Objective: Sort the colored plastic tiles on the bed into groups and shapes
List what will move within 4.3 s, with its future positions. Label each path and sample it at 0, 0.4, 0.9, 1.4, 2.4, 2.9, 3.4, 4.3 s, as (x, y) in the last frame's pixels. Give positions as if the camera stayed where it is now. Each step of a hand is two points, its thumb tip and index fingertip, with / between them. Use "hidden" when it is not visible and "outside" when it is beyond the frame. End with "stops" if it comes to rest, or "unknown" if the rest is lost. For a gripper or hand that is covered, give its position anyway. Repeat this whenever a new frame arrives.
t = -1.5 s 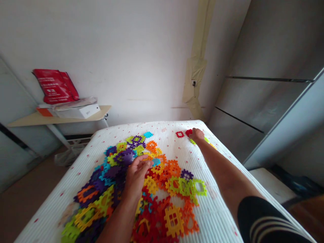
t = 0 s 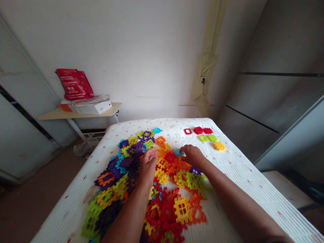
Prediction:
red window tile: (170, 157) (170, 158) (170, 153) (169, 158) (167, 155) (169, 155) (198, 129) (198, 130)
left hand: (159, 155)/(157, 150) (159, 156)/(157, 150) (161, 155)/(159, 151) (165, 158)/(164, 155) (164, 158)/(162, 157) (165, 157)/(161, 158) (164, 155)/(162, 155) (164, 156)/(162, 155)
right hand: (182, 157)/(180, 153) (171, 164)/(172, 160) (175, 149)/(174, 154) (172, 156)/(171, 159) (172, 154)/(173, 148) (163, 163)/(167, 154) (196, 133)/(198, 129) (199, 133)/(200, 130)

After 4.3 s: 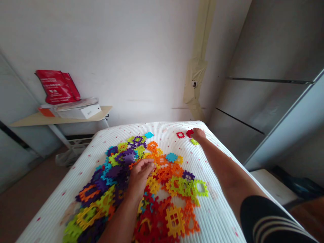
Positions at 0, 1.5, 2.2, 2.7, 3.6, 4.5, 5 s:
red solid tile: hidden (153, 172) (152, 172) (160, 163) (156, 162) (203, 131) (200, 132)
left hand: (155, 163)/(153, 162) (148, 164)/(148, 156) (149, 165)/(149, 157) (155, 164)/(153, 158) (153, 162)/(150, 162) (151, 160)/(149, 158) (151, 160)/(149, 157)
right hand: (192, 136)/(193, 133) (162, 168)/(160, 166) (154, 174)/(151, 167) (164, 160)/(162, 158) (150, 171)/(157, 161) (201, 133)/(206, 131) (198, 134)/(202, 131)

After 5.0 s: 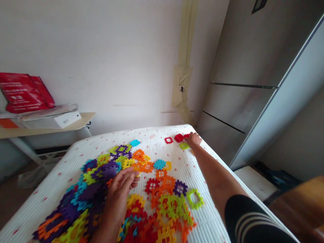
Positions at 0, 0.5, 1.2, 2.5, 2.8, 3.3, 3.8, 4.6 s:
red window tile: (152, 186) (152, 186) (150, 186) (136, 177) (138, 176) (140, 173) (179, 137) (178, 138)
right hand: (186, 138)/(190, 135) (186, 139)/(190, 136) (151, 185)/(150, 180) (149, 175)/(147, 174) (138, 186)/(141, 170) (143, 180)/(144, 165) (180, 139)/(181, 135) (180, 140)/(182, 137)

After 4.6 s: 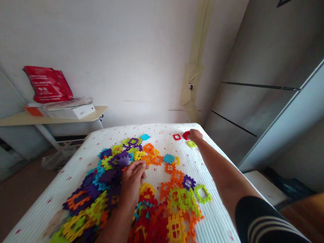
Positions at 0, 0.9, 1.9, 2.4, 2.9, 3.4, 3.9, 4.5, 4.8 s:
red triangle tile: hidden hidden (160, 167) (159, 167) (164, 150) (167, 138) stops
left hand: (145, 163)/(145, 164) (145, 165)/(144, 164) (153, 167)/(152, 165) (153, 169)/(151, 165) (151, 167)/(150, 164) (150, 168)/(148, 164) stops
right hand: (188, 137)/(190, 134) (155, 195)/(152, 187) (166, 170)/(162, 165) (161, 171)/(160, 161) (165, 153)/(162, 145) (166, 138)/(167, 136) (169, 141)/(166, 138) outside/(159, 224) outside/(156, 221)

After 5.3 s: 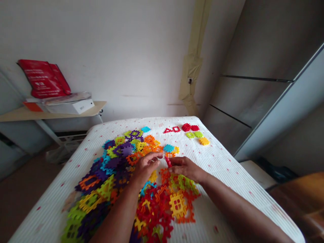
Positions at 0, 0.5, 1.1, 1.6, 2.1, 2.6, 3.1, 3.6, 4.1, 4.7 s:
red square frame tile: (168, 161) (166, 160) (163, 161) (176, 130) stops
red triangle tile: hidden hidden hidden hidden hidden hidden hidden (155, 187) (165, 155) (163, 157)
left hand: (160, 162)/(163, 155) (162, 162)/(160, 163) (160, 160)/(157, 166) (156, 154)/(155, 157) (155, 154)/(156, 157) (156, 155)/(156, 157) (152, 153)/(152, 155) (152, 153)/(152, 155) (159, 157)/(160, 161) (161, 159)/(161, 163)
right hand: (169, 171)/(164, 167) (174, 157)/(168, 162) (167, 168)/(162, 155) (176, 134)/(175, 128) (175, 130)/(177, 128) (177, 130)/(176, 129) (162, 183)/(157, 180) (157, 196)/(156, 190) (168, 157)/(167, 159) (165, 165)/(162, 165)

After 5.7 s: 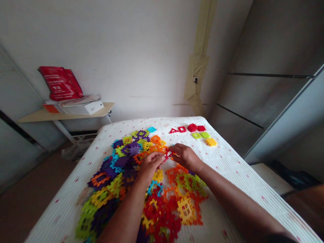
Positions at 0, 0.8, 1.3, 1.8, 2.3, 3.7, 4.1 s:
red triangle tile: (168, 155) (171, 137) (172, 131) stops
red square frame tile: hidden (152, 209) (152, 209) (152, 209) (155, 208) (169, 158) (182, 132)
left hand: (164, 157)/(163, 158) (160, 154)/(160, 155) (160, 155)/(160, 155) (158, 154)/(158, 153) (155, 153)/(156, 152) (166, 158)/(165, 164) (163, 155)/(165, 158)

